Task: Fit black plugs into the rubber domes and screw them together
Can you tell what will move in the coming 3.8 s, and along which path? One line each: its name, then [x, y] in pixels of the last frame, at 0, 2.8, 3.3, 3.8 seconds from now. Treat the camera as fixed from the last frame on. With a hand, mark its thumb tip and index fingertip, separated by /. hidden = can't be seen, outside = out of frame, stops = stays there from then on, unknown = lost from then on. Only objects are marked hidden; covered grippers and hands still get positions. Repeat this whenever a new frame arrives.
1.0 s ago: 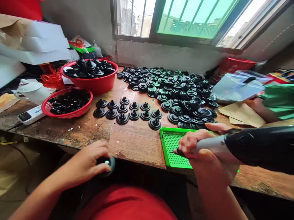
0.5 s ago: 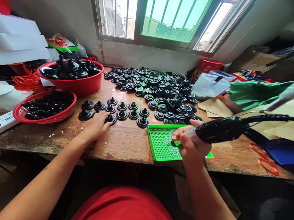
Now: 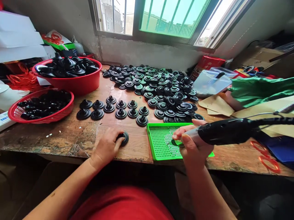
electric screwdriver: [216, 133] hidden [207, 130] [214, 121]
black rubber dome with plug: [97, 114] [97, 114] [96, 114] [107, 121]
left hand: [122, 136]/[124, 133] [95, 157]/[85, 167] [97, 117]/[97, 111] [108, 119]/[107, 120]

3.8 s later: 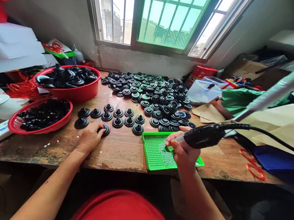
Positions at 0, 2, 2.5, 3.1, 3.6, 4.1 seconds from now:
electric screwdriver: [198, 137] hidden [166, 144] [195, 142] [196, 138] [196, 141]
black rubber dome with plug: [104, 130] [134, 159] [134, 159] hidden hidden hidden
black rubber dome with plug: [81, 123] [81, 123] [81, 123] [81, 123] [92, 133] [129, 157]
left hand: [105, 129]/[104, 129] [135, 158]/[135, 156] [136, 158]/[135, 156] [81, 142]/[80, 133] [93, 130]/[94, 129] [130, 157]/[133, 154]

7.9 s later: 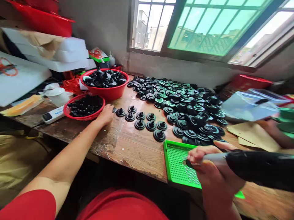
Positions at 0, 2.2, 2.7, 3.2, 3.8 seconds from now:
electric screwdriver: [239, 165] [212, 168] [208, 163] [205, 159] [250, 161]
black rubber dome with plug: [113, 110] [156, 163] [156, 163] [157, 162] hidden
left hand: [114, 113]/[116, 107] [159, 166]/[158, 164] [158, 165]/[158, 164] [159, 165]/[159, 164] [114, 154]/[115, 146]
right hand: [201, 158]/[215, 143] [174, 163]/[181, 145] unknown

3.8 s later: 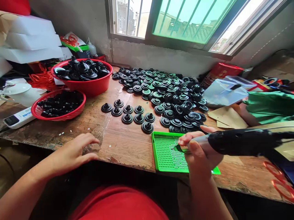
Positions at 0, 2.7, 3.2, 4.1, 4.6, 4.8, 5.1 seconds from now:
electric screwdriver: [225, 142] hidden [176, 151] [220, 145] stops
black rubber dome with plug: [127, 119] [139, 157] [139, 157] hidden hidden hidden hidden
black rubber dome with plug: [107, 108] [107, 108] [107, 108] [107, 108] [126, 146] [139, 155] [142, 156]
left hand: [98, 154]/[100, 144] [142, 154]/[142, 154] [142, 155]/[143, 155] [109, 109]/[111, 105] [127, 143]/[130, 142] [140, 152]/[145, 149] [145, 157]/[146, 149]

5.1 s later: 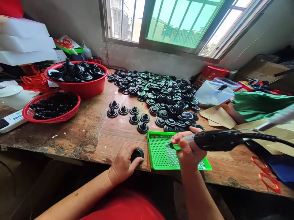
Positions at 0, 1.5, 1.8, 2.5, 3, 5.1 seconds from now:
electric screwdriver: [208, 141] [172, 142] [163, 140] [201, 132] [202, 134] [163, 142]
black rubber dome with plug: [113, 113] [113, 113] [113, 113] [113, 113] [114, 127] [132, 155]
left hand: [140, 156]/[141, 149] [140, 154]/[139, 154] [140, 155]/[140, 154] [108, 122]/[109, 114] [116, 125]/[119, 126] [134, 153]/[135, 152]
right hand: [181, 138]/[192, 128] [145, 148]/[149, 136] [138, 149]/[144, 132] [174, 133]/[185, 123] [174, 132]/[185, 124] [133, 148]/[139, 133]

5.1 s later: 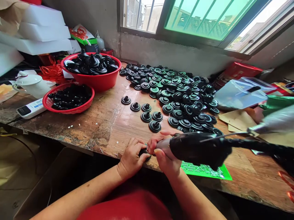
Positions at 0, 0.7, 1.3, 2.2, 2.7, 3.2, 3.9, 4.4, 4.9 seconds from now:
electric screwdriver: [191, 148] [239, 139] [239, 140] [232, 135] [233, 140] [246, 142] hidden hidden [190, 144]
black rubber dome with plug: [155, 126] [155, 126] [151, 138] [149, 153] stops
left hand: [147, 152]/[148, 151] [131, 140]/[136, 130] [151, 136]/[153, 136] [150, 152]/[152, 149] [150, 153]/[152, 148] [151, 153]/[152, 147] [150, 152]/[150, 151] stops
right hand: [153, 149]/[159, 134] [203, 135]/[217, 126] [204, 136]/[217, 128] [197, 132]/[212, 126] [197, 133]/[209, 130] [205, 135]/[219, 126] unknown

